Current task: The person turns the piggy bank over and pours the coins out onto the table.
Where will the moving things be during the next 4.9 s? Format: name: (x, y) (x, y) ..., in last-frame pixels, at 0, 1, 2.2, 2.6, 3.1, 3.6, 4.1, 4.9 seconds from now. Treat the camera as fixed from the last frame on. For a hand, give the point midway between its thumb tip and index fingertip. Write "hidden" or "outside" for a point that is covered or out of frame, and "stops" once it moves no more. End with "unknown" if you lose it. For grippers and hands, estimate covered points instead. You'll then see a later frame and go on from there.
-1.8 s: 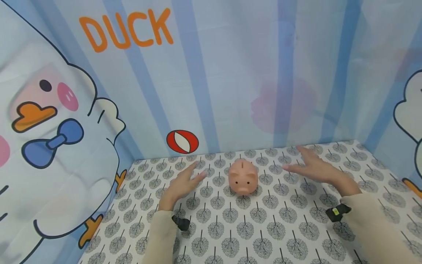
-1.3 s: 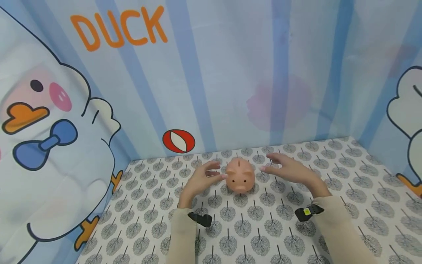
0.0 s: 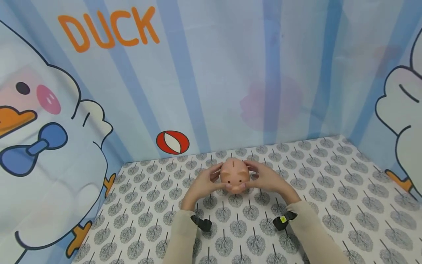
pink piggy bank: (235, 176) (241, 176) (241, 175) (243, 175) (246, 175) (246, 175) (244, 172) (247, 171)
round black stopper: hidden hidden (244, 189) (245, 189) (248, 185) (247, 180) (244, 174) (247, 170)
left hand: (225, 170) (232, 168) (234, 171) (235, 170) (239, 170) (238, 172) (236, 170) (235, 167)
right hand: (239, 169) (245, 166) (246, 165) (246, 166) (251, 165) (251, 162) stops

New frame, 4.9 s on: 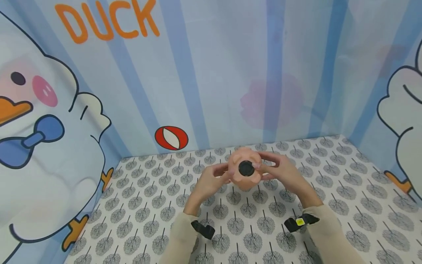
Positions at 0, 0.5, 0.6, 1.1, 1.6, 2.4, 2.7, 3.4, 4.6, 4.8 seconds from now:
pink piggy bank: (245, 169) (241, 175) (241, 177) (240, 179) (243, 182) (242, 184) stops
round black stopper: (246, 168) (242, 172) (241, 171) (241, 171) (243, 174) (244, 176) (245, 177) (248, 180) stops
left hand: (233, 165) (235, 171) (235, 172) (234, 173) (239, 176) (239, 177) (239, 177) (244, 179) (241, 180) (241, 180)
right hand: (251, 158) (246, 163) (246, 163) (245, 172) (246, 174) (248, 174) (244, 179) (250, 178) (244, 179) (244, 179)

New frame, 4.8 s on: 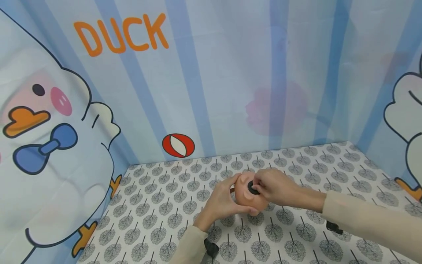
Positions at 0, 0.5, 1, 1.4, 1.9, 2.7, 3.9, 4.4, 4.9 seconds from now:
pink piggy bank: (251, 191) (250, 191) (250, 192) (252, 192) (254, 191) (252, 189) (239, 184) stops
round black stopper: (253, 187) (252, 186) (252, 186) (254, 188) (257, 185) (260, 178) (310, 169) (322, 178) (329, 181)
left hand: (247, 186) (250, 186) (249, 187) (250, 187) (251, 184) (250, 183) (238, 178) stops
right hand: (251, 185) (250, 184) (254, 184) (256, 186) (255, 183) (257, 175) (303, 166) (316, 175) (322, 179)

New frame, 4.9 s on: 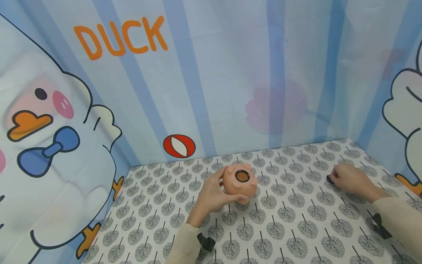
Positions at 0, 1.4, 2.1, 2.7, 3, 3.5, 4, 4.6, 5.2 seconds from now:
pink piggy bank: (240, 183) (246, 176) (248, 174) (254, 181) (254, 181) (254, 175) (252, 180) stops
left hand: (238, 178) (241, 171) (244, 169) (248, 174) (248, 174) (239, 168) (240, 171) stops
right hand: (322, 176) (279, 161) (260, 166) (259, 166) (258, 167) (260, 163) (255, 167) (258, 165) (256, 169)

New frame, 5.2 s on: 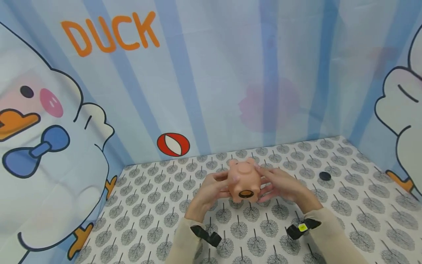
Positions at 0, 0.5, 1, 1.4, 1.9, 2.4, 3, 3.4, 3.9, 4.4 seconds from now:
pink piggy bank: (244, 180) (243, 175) (241, 171) (242, 174) stops

